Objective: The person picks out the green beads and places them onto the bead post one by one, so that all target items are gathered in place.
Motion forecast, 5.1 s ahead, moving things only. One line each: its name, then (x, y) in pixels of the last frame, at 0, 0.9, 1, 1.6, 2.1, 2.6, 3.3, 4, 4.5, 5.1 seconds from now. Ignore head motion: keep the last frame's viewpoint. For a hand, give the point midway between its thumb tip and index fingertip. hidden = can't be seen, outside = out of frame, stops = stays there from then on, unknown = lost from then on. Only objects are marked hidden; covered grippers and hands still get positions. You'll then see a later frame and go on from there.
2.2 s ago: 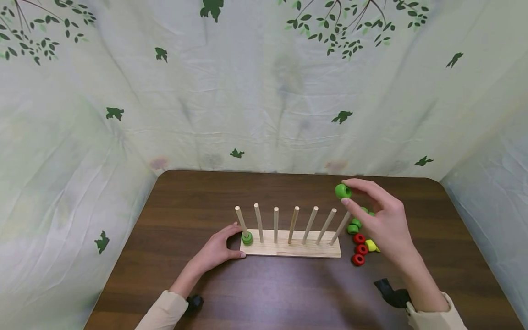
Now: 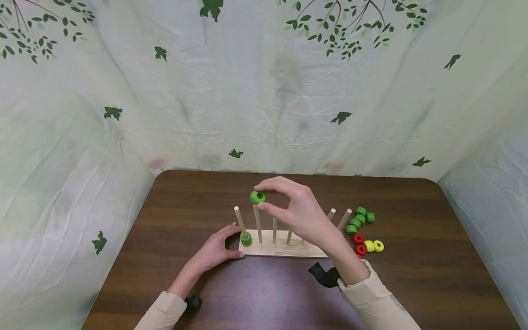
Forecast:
green wooden bead: (257, 197) (236, 206) (236, 207) (235, 209) (245, 235) stops
right hand: (249, 200) (227, 209) (227, 210) (227, 211) (228, 210) (242, 237) (277, 252) (329, 248) (356, 230) (362, 217)

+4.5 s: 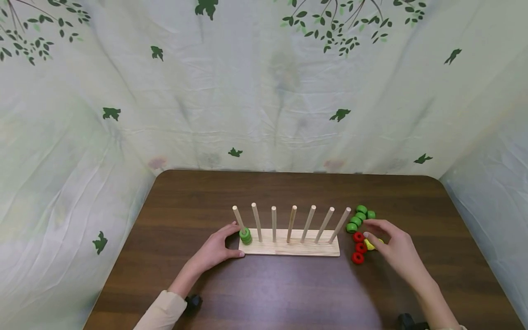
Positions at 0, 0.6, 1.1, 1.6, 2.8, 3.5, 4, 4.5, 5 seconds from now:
green wooden bead: (371, 214) (371, 214) (371, 215) (372, 217) (366, 208) (356, 192) (340, 187) (315, 189) (289, 191)
right hand: (356, 229) (362, 215) (362, 214) (363, 216) (357, 210) (347, 192) (330, 189) (304, 192) (279, 196)

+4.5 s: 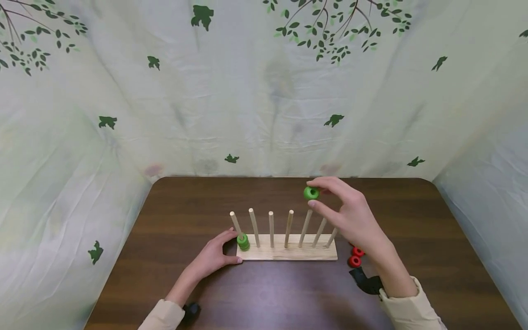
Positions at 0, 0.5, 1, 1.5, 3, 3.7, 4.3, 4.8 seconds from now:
green wooden bead: (311, 193) (285, 196) (264, 198) (240, 201) (230, 214) (241, 237) stops
right hand: (301, 197) (275, 201) (254, 202) (232, 206) (224, 216) (230, 212) (254, 238) (285, 249)

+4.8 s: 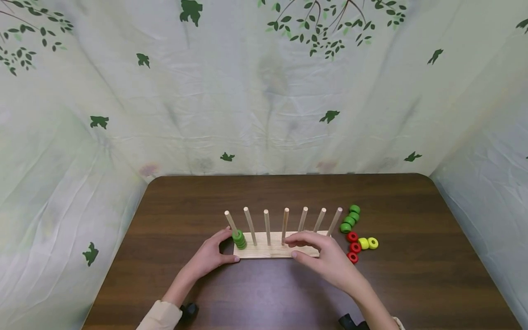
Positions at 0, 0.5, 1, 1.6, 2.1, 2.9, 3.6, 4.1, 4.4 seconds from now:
green wooden bead: (355, 209) (355, 209) (355, 209) (355, 209) (355, 209) (354, 208) (363, 202) (360, 201) (353, 191)
right hand: (280, 248) (314, 252) (347, 234) (353, 212) (347, 206) (346, 206) (354, 199) (349, 198) (343, 190)

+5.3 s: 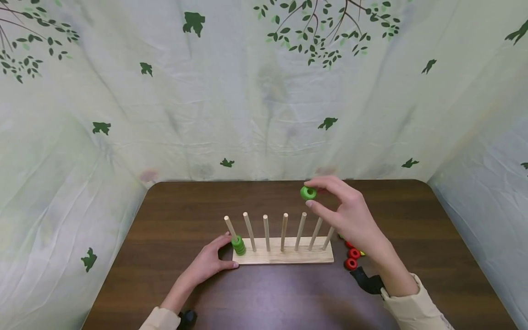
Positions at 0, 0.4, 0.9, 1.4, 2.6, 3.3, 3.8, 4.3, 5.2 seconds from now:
green wooden bead: (309, 192) (279, 203) (257, 209) (235, 211) (227, 218) (236, 238) stops
right hand: (298, 197) (270, 208) (248, 212) (227, 215) (220, 221) (225, 226) (242, 247) (271, 257) (333, 242)

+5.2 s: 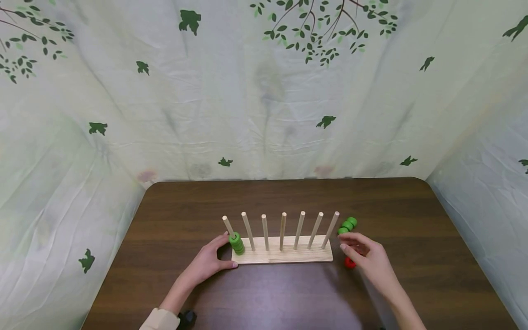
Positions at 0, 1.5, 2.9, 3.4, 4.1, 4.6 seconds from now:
right hand: (332, 240) (344, 218) (342, 220) (342, 221) (341, 221) (339, 214)

